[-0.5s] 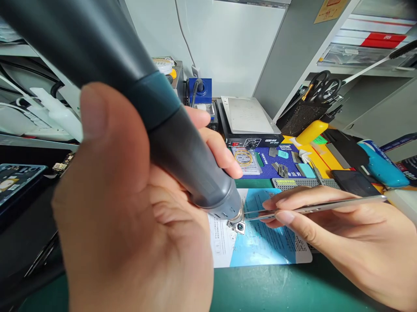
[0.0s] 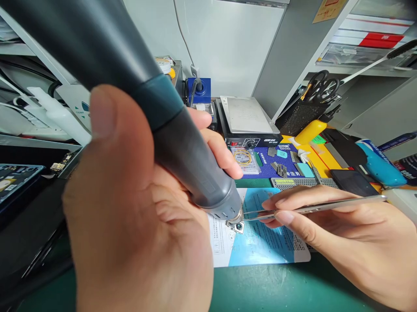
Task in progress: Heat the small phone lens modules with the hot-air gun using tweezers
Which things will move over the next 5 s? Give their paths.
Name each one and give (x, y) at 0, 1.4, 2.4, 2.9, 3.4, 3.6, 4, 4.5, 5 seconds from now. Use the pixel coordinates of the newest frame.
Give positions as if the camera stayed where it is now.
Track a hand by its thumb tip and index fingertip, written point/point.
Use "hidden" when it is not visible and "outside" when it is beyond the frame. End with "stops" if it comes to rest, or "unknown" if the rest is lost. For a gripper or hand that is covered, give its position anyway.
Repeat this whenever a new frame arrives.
gray hot-air gun with teal band: hidden hidden hidden hidden hidden hidden (161, 109) (148, 105) (135, 101)
metal tweezers: (310, 208) (315, 219) (322, 227) (318, 226) (317, 211) (319, 211) (316, 209) (319, 218) (320, 211)
right hand: (275, 211)/(272, 223) (280, 227)/(288, 260) (277, 230)/(274, 242) (275, 234)/(273, 250) (288, 218)/(284, 229) (287, 215)/(283, 225) (281, 213)/(281, 231) (284, 229)/(284, 229) (286, 217)/(285, 222)

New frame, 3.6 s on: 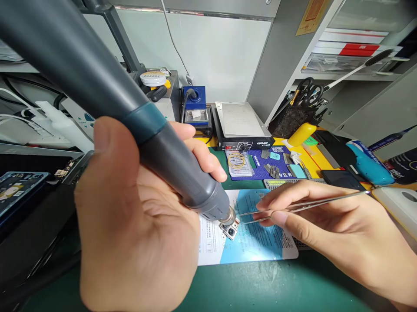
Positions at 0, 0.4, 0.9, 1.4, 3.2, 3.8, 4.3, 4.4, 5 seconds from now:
gray hot-air gun with teal band: (145, 124) (152, 123) (142, 120) (131, 118) hidden hidden (136, 116) stops
metal tweezers: (298, 207) (296, 206) (299, 213) (300, 207) (292, 221) (293, 220) stops
right hand: (271, 212)/(269, 221) (266, 210)/(267, 227) (269, 225)/(269, 225) (271, 214)/(270, 218) (268, 242)/(268, 236) (269, 243)/(269, 237) (269, 245)/(268, 235) (269, 245)/(269, 235) (270, 241)/(272, 239)

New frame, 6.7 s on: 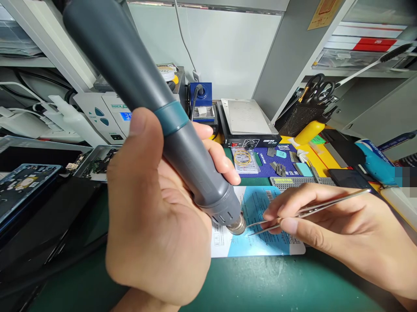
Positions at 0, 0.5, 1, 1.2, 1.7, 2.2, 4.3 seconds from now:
metal tweezers: (306, 212) (309, 215) (310, 219) (311, 219) (315, 222) (314, 225) (317, 229)
right hand: (280, 226)/(280, 233) (280, 230)/(281, 231) (281, 233)/(281, 232) (278, 233)/(277, 230) (282, 237)/(281, 236) (280, 243)/(282, 238) (280, 240)/(282, 246)

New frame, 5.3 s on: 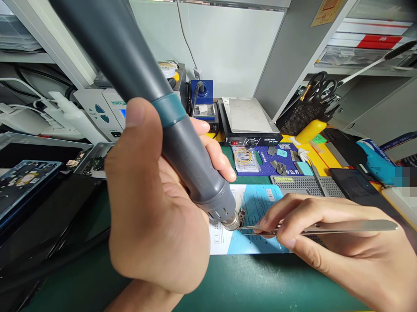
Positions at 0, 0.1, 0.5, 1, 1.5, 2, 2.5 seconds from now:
gray hot-air gun with teal band: hidden (169, 110) (168, 112) (153, 109) (151, 108) (146, 108) (149, 108)
metal tweezers: (316, 228) (318, 227) (320, 210) (315, 205) (315, 204) (305, 206) (300, 209)
right hand: (285, 250)/(285, 248) (286, 248)/(286, 246) (284, 228)/(289, 223) (284, 218)/(286, 217) (282, 213)/(285, 218) (273, 217)/(271, 215) (271, 226)/(270, 217)

